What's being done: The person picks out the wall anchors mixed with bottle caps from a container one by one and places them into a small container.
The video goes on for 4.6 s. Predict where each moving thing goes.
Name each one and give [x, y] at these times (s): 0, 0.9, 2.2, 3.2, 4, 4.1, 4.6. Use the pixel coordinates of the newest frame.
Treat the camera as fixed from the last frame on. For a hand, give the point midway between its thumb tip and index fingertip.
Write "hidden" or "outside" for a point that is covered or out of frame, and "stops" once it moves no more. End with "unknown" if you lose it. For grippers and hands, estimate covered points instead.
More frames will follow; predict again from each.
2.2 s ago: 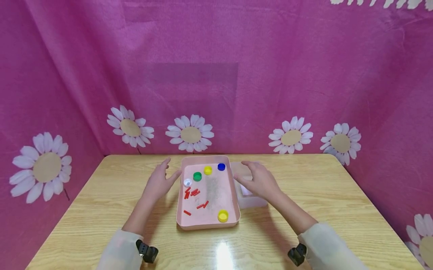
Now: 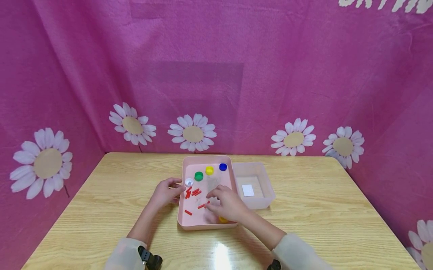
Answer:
red wall anchor: [207, 203] [208, 203] [208, 195] [223, 177] [240, 171] stops
right hand: [209, 200] [210, 203] [210, 195] [225, 177] [241, 171] stops

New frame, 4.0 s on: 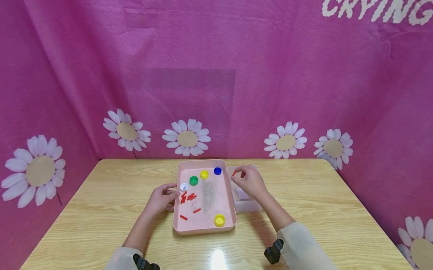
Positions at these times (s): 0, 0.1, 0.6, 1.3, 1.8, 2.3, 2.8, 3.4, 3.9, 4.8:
red wall anchor: [234, 174] [235, 174] [235, 175] [235, 184] [232, 181] stops
right hand: [235, 173] [235, 174] [236, 174] [238, 174] [237, 172] [230, 172] [223, 177] [214, 183] [205, 193] [201, 209]

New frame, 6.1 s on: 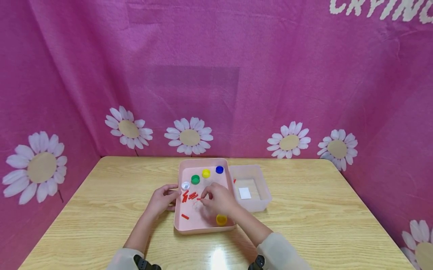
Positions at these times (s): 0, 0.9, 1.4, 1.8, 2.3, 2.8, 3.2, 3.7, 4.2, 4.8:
red wall anchor: [200, 200] [209, 190] [217, 184] [224, 180] [233, 177] [236, 179] [237, 180] [237, 185] [238, 190] [238, 190]
right hand: [205, 198] [213, 189] [222, 184] [229, 180] [238, 177] [241, 178] [240, 180] [241, 180] [240, 177] [236, 176]

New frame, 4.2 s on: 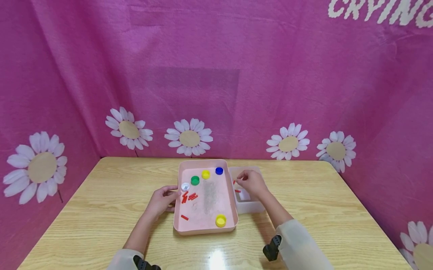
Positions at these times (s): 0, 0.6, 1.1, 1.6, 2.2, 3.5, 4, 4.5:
right hand: [239, 178] [235, 177] [232, 178] [226, 180] [218, 184] [194, 204] [189, 213] [188, 214]

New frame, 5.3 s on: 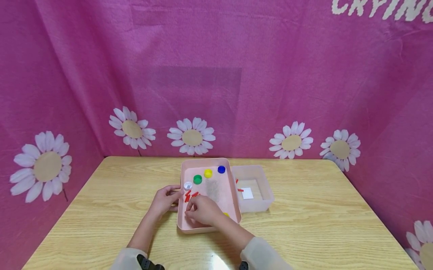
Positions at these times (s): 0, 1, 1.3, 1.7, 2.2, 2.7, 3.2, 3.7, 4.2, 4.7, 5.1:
red wall anchor: [187, 214] [195, 203] [200, 200] [207, 194] [216, 187] [225, 183] [234, 179] [238, 178] [238, 179] [239, 180] [240, 188]
right hand: [192, 210] [200, 201] [204, 198] [210, 192] [219, 186] [229, 182] [237, 178] [241, 177] stops

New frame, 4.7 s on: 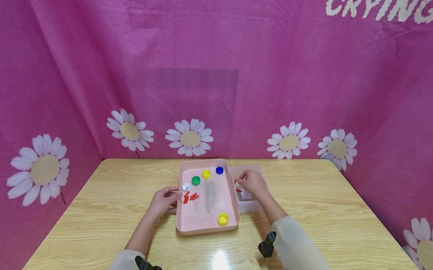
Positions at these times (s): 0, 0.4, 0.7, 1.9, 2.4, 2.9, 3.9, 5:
right hand: [242, 179] [242, 177] [239, 176] [219, 174] [213, 178] [208, 183] [202, 194] [201, 197]

